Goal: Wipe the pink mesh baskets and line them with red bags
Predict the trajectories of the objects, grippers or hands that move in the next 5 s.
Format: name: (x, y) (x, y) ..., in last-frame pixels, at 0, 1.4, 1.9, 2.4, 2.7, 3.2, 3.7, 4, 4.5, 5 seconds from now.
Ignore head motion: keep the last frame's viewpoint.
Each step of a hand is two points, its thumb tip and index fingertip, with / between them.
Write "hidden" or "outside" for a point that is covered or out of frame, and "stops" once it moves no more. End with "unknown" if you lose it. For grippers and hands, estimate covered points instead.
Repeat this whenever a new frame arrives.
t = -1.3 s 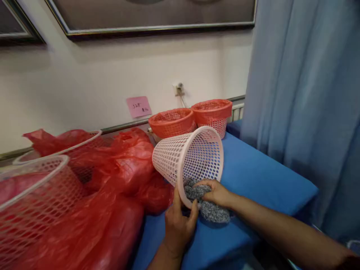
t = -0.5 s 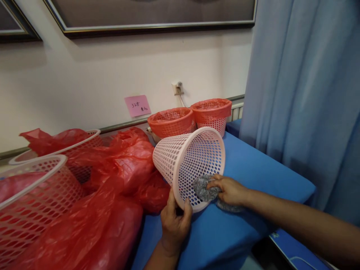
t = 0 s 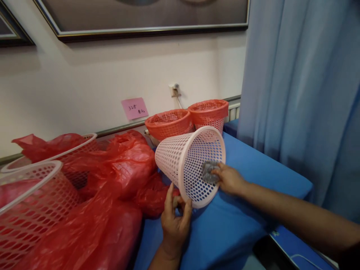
gray speckled cloth: (211, 173) (212, 153) (206, 199) (219, 146) (212, 193) (214, 154) (205, 195) (212, 146) (210, 200) (212, 146)
left hand: (187, 201)/(172, 185) (184, 200)/(175, 186) (191, 203)/(179, 189) (190, 203)/(179, 185) (188, 201)/(177, 184) (186, 200)/(174, 182) (195, 203)/(180, 185) (191, 202)/(177, 186) (185, 200)/(170, 186) (184, 201)/(173, 186)
right hand: (217, 179)/(210, 174) (223, 159)/(213, 159) (203, 197)/(194, 188) (227, 153)/(219, 150) (217, 197)/(204, 192) (223, 164)/(215, 161) (209, 194)/(198, 190) (221, 153)/(213, 151) (209, 201)/(199, 190) (221, 150)/(212, 149)

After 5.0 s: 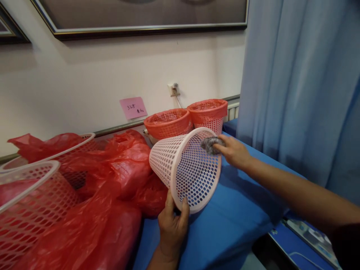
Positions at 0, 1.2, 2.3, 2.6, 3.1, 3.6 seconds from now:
pink mesh basket: (186, 167) (189, 167) (190, 160) (186, 170) (188, 168) (186, 166)
gray speckled cloth: (211, 146) (211, 183) (164, 202) (186, 139) (212, 133) (230, 171)
left hand: (183, 200)/(173, 185) (182, 202)/(175, 185) (181, 201)/(180, 193) (181, 200)/(176, 185) stops
right hand: (221, 150)/(211, 148) (222, 193)/(215, 194) (185, 204)/(175, 202) (198, 158)/(182, 146) (215, 133)/(209, 124) (226, 166)/(223, 161)

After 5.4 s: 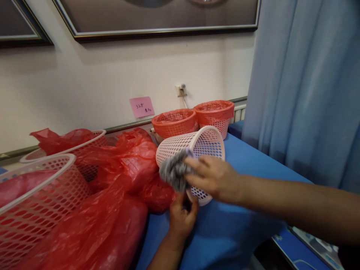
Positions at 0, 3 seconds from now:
gray speckled cloth: (177, 171) (180, 185)
right hand: (195, 176)/(187, 175) (193, 187)/(188, 188)

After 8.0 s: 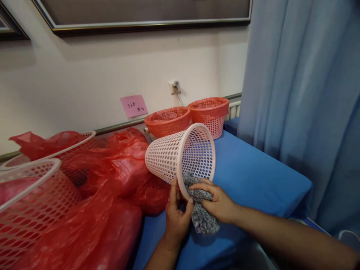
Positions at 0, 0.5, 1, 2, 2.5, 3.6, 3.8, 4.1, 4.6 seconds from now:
pink mesh basket: (181, 158) (182, 161) (188, 154) (182, 154) stops
gray speckled cloth: (201, 204) (205, 190) (233, 171) (222, 186) (223, 196) (220, 197) stops
empty red plastic bag: (152, 195) (152, 195) (152, 195) (152, 195) (152, 195) (152, 195) (152, 195) (152, 195) (152, 205)
left hand: (190, 198)/(175, 178) (189, 200)/(174, 180) (176, 188)/(162, 176) (152, 170)/(148, 167) (187, 201)/(186, 193) unknown
right hand: (202, 202)/(189, 189) (210, 190)/(197, 184) (235, 168)/(235, 159) (224, 179)/(223, 171) (223, 189)/(222, 186) unknown

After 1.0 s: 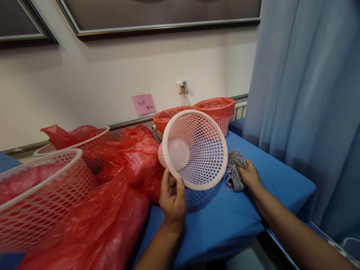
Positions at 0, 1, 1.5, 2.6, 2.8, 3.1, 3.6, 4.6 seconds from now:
gray speckled cloth: (236, 170) (224, 182) (224, 191) (221, 192) stops
empty red plastic bag: (154, 186) (154, 186) (154, 186) (154, 186) (154, 186) (154, 186) (159, 192) (159, 194)
left hand: (180, 179)/(169, 167) (160, 162)/(156, 159) (190, 192)/(189, 185) unknown
right hand: (237, 166)/(238, 158) (226, 176)/(225, 169) (224, 185)/(224, 183) unknown

